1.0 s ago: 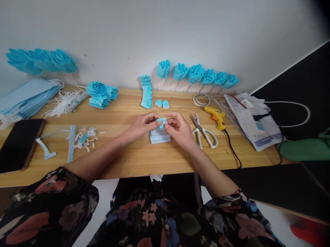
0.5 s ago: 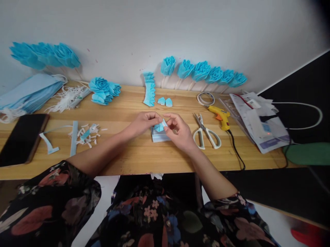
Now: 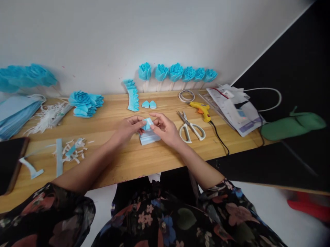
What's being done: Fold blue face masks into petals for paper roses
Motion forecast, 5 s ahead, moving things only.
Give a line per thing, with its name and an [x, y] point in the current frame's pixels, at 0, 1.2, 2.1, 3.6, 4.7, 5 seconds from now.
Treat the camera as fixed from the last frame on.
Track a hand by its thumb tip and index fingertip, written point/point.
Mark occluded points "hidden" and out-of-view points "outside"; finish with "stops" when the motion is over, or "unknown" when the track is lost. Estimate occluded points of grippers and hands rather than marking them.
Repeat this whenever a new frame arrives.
right hand: [153, 126]/[150, 115] [188, 115]/[186, 117] [181, 112]/[179, 114] [151, 124]/[147, 126] [150, 120]/[147, 110] [149, 121]/[146, 111]

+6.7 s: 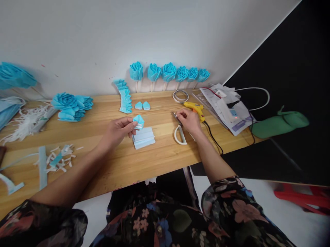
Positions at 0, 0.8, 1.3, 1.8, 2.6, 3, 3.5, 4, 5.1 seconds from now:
right hand: [178, 114]/[176, 116] [147, 122]/[142, 122] [147, 123]/[142, 124] [147, 124]/[141, 124] [144, 125]/[139, 124] [145, 124]/[139, 115] [142, 125]/[137, 112] [141, 129]/[134, 118] [141, 122]/[137, 115]

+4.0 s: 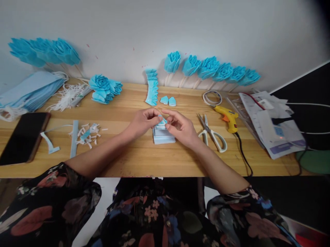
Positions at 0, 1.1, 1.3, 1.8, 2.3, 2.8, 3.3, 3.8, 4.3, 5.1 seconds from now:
folded blue mask petal: [162, 122] [165, 118] [166, 119] [167, 118] [167, 121] [167, 116] [167, 117] [169, 119] [170, 114] [167, 118]
right hand: [165, 125]/[161, 112] [168, 118]/[164, 109] [165, 124]/[162, 111] [167, 124]/[164, 110] [166, 125]/[162, 112] [167, 124]/[165, 111] [168, 124]/[164, 111] [168, 124]/[163, 112] [172, 121]/[167, 109] [171, 124]/[163, 111]

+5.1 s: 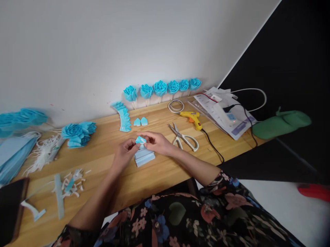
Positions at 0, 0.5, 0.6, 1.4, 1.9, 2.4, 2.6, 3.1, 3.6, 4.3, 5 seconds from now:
right hand: [145, 146]/[136, 136] [144, 146]/[136, 136] [144, 146]/[136, 135] [143, 148]/[135, 137] [143, 142]/[138, 133] [143, 140]/[140, 132] [144, 139]/[141, 131] [143, 142]/[138, 133] [146, 135]/[141, 131] [144, 140]/[139, 133] [143, 144]/[138, 134]

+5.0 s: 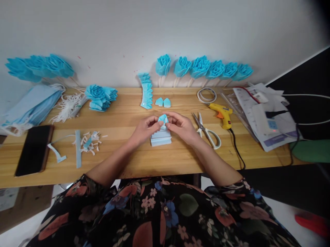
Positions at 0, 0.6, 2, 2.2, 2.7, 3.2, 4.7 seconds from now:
folded blue mask petal: [163, 121] [184, 105] [174, 102] [174, 102] [171, 101] [174, 101] [174, 101]
left hand: [164, 123]/[158, 127] [158, 118]/[158, 121] [155, 116]/[155, 119] [153, 114]/[153, 117] [151, 113]/[152, 117] [151, 113]/[152, 117] [157, 118]/[157, 121]
right hand: [165, 125]/[161, 114] [184, 108]/[183, 97] [173, 106]/[167, 93] [171, 107]/[166, 93] [164, 107]/[159, 94] [176, 107]/[172, 91] [163, 137]/[162, 139]

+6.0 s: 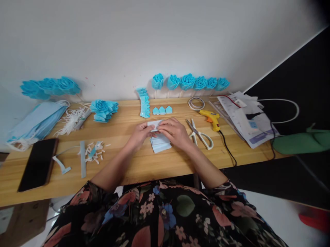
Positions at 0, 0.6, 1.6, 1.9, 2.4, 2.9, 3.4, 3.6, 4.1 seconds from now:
rectangular mask piece: [154, 126] [152, 122] [150, 125] [151, 125] [146, 131] stops
white tape roll: [196, 103] [196, 103] [196, 103] [196, 103] [196, 103] [182, 109] [193, 104] [192, 102] [187, 114]
yellow glue gun: [211, 118] [211, 118] [218, 117] [227, 122] [268, 142] [268, 142] [268, 142] hidden hidden
left hand: [157, 125]/[157, 125] [149, 122]/[148, 117] [146, 124]/[145, 115] [146, 123]/[145, 115] [139, 116]/[139, 112] [162, 119]/[169, 115] [175, 121]/[180, 118] [176, 118]/[182, 113] [182, 117]/[186, 116]
right hand: [161, 129]/[157, 129] [200, 132]/[200, 129] [213, 125]/[219, 118] [218, 129]/[225, 122] [196, 110]/[195, 106] [188, 113]/[186, 113] [195, 107]/[193, 107] [197, 105]/[193, 105] [195, 114]/[187, 116]

